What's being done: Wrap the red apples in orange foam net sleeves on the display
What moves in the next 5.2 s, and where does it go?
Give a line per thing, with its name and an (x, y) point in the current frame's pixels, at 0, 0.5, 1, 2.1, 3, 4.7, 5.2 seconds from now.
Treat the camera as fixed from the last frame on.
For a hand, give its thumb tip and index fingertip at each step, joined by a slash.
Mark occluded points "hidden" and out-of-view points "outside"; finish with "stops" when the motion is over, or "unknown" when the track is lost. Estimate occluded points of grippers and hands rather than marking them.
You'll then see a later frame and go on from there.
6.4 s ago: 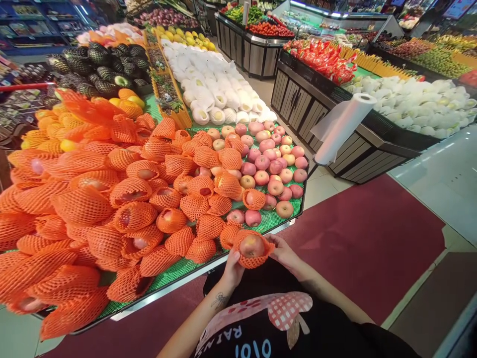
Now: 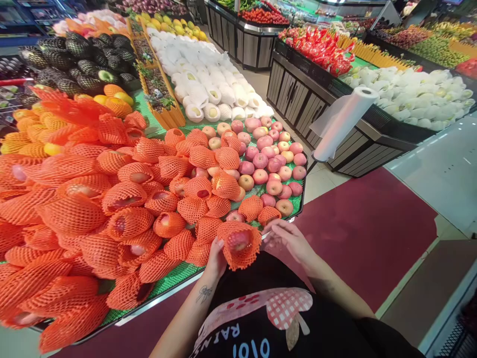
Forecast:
red apple in orange foam net: (240, 245) (246, 240) hidden (255, 193) (233, 213) stops
red apple: (235, 218) (235, 218) hidden (206, 216) (188, 221) (250, 230) (243, 246)
right hand: (268, 231)/(261, 234) (260, 224)/(254, 220) unknown

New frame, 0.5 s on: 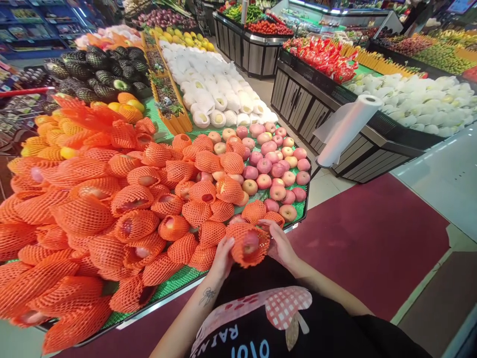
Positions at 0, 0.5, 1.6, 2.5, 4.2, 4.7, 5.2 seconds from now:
red apple in orange foam net: (249, 245) hidden (259, 197) (236, 217) (235, 216) (235, 216) hidden
red apple: (237, 221) hidden (209, 218) (192, 223) (252, 235) (245, 252) (244, 256)
orange foam net sleeve: hidden hidden hidden hidden hidden (222, 238) (237, 225)

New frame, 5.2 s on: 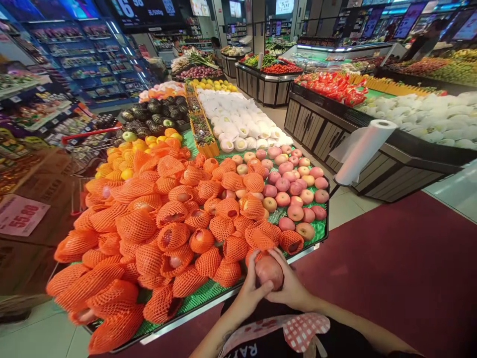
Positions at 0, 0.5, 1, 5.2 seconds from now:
red apple: (269, 272) (252, 270) (252, 275) (256, 257)
orange foam net sleeve: (260, 242) (272, 240) (267, 244) (272, 266)
left hand: (271, 284)/(263, 254) (242, 272)/(256, 253) (244, 274)/(246, 260) (260, 268)/(253, 242)
right hand: (263, 296)/(267, 251) (284, 251)/(289, 243) (275, 266)/(270, 263) unknown

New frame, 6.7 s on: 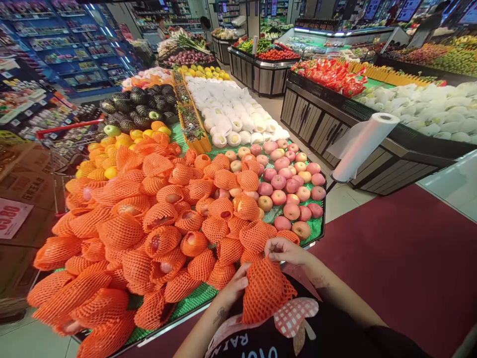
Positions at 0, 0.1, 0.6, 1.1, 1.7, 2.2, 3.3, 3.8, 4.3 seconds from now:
red apple: (261, 281) (261, 277) (260, 265) (277, 219) (274, 215) stops
orange foam net sleeve: (266, 289) (266, 283) (261, 269) (277, 219) (274, 215) stops
orange foam net sleeve: hidden hidden hidden hidden hidden hidden (267, 256) (290, 243) (307, 233)
left hand: (246, 276)/(259, 271) (246, 273)/(258, 267) (259, 259)/(258, 259) (236, 232)/(241, 237) (185, 201)/(186, 200) (168, 169)/(162, 174) (272, 270)/(271, 268) (297, 300)/(305, 290) (291, 298)/(294, 283)
right hand: (265, 257)/(267, 257) (260, 250)/(262, 252) (261, 272)/(253, 255) (268, 227)/(280, 209) (267, 214)/(273, 204) (275, 219)/(273, 215) (276, 276)/(275, 283) unknown

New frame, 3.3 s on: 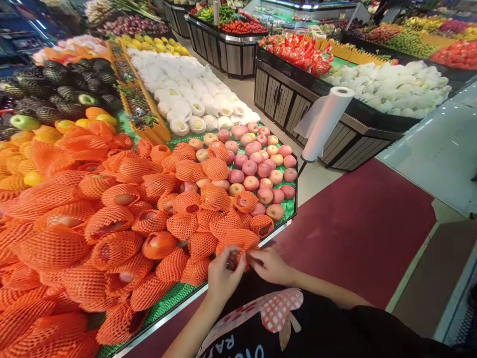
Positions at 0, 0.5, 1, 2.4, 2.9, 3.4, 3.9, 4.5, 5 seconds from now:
red apple: (275, 212) (275, 212) (277, 214) (264, 263) (251, 258) (242, 256) (232, 254) (248, 268) (236, 263)
orange foam net sleeve: (238, 243) (263, 226) (280, 214) hidden hidden hidden (249, 289) (262, 265) (234, 260)
left hand: (243, 256)/(242, 254) (268, 278)/(276, 267) (263, 278)/(266, 263) (263, 269)/(260, 245) (262, 269)/(245, 241) unknown

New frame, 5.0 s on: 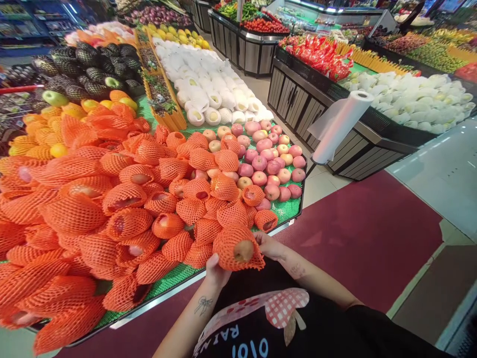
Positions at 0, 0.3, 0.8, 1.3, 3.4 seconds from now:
red apple: (240, 250) (245, 244) (255, 240) (268, 225) hidden
orange foam net sleeve: (238, 248) (249, 244) (255, 240) (268, 225) hidden
left hand: (215, 251)/(229, 235) (246, 254)/(238, 229) (249, 248)/(244, 246) (249, 251)/(248, 250) (12, 303)/(37, 297)
right hand: (249, 256)/(245, 246) (260, 236)/(247, 231) (256, 248)/(255, 226) (275, 220)/(269, 220) (108, 138)/(106, 133)

